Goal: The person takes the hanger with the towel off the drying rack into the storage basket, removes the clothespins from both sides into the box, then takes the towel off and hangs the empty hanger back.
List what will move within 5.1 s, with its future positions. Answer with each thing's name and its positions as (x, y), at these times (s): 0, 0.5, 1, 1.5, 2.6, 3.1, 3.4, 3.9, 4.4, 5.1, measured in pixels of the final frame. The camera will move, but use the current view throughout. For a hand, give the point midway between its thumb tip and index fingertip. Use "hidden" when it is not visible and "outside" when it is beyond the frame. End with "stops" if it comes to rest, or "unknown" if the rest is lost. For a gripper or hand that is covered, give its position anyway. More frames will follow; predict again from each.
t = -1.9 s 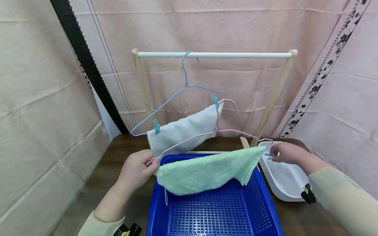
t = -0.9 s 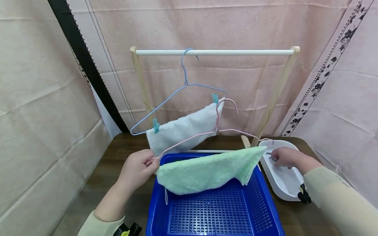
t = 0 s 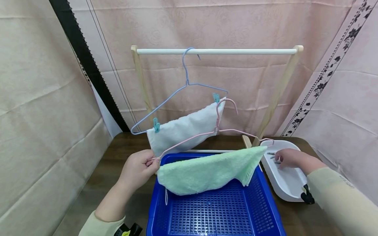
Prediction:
right hand: (277, 165) (275, 159) (269, 154) (268, 159) (266, 153) (265, 154) (263, 154) (257, 154) (254, 155) (250, 161)

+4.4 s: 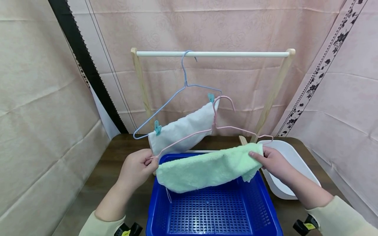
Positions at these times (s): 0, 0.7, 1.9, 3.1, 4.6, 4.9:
right hand: (249, 155) (245, 160) (248, 176) (241, 177) (249, 155) (248, 156)

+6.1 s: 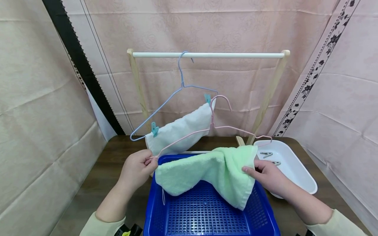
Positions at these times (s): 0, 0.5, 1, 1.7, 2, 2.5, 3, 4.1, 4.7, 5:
green towel: (212, 170) (213, 171) (213, 172) (211, 173) (211, 173) (210, 173) (210, 173) (209, 174) stops
right hand: (243, 171) (246, 180) (244, 188) (244, 190) (244, 185) (247, 164) (247, 155) (241, 169) (237, 183) (235, 190)

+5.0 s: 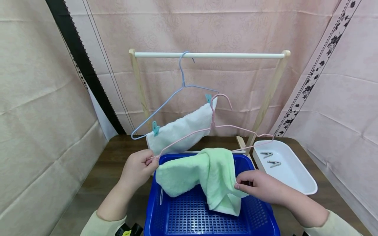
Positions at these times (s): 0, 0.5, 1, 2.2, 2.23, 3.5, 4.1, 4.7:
pink wire hanger: (213, 127) (211, 126) (210, 124) (211, 126) (211, 126) (211, 124) (209, 110) (210, 93)
green towel: (207, 175) (205, 176) (203, 176) (203, 179) (203, 181) (202, 197) stops
left hand: (151, 163) (150, 162) (151, 161) (152, 163) (152, 163) (152, 161) (153, 154) (154, 138)
right hand: (235, 189) (238, 194) (242, 199) (236, 180) (236, 180) (244, 171) (248, 173) (252, 175)

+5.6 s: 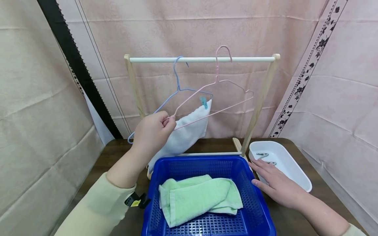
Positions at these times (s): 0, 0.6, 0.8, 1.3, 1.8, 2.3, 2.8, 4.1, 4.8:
pink wire hanger: (217, 85) (223, 81) (225, 83) (228, 88) (228, 89) (228, 89) (231, 91) stops
left hand: (166, 123) (178, 118) (180, 119) (186, 124) (186, 133) (187, 139) (182, 151) (144, 161) (132, 139)

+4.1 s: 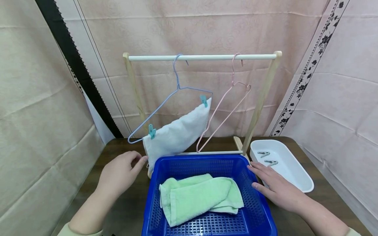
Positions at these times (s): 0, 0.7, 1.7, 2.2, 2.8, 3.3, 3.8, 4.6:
blue wire hanger: (178, 90) (178, 90) (178, 90) (177, 90) (173, 88) (165, 83) (164, 96) (171, 128)
white towel: (177, 134) (177, 134) (177, 134) (176, 134) (174, 134) (170, 133) (166, 144) (172, 160)
teal clothespin: (152, 131) (151, 131) (153, 132) (151, 132) (148, 131) (139, 131) (134, 144) (138, 177)
teal clothespin: (204, 101) (205, 101) (203, 101) (201, 101) (201, 102) (199, 96) (199, 108) (210, 138)
left hand: (144, 160) (131, 138) (142, 133) (141, 133) (135, 131) (123, 131) (117, 144) (120, 173)

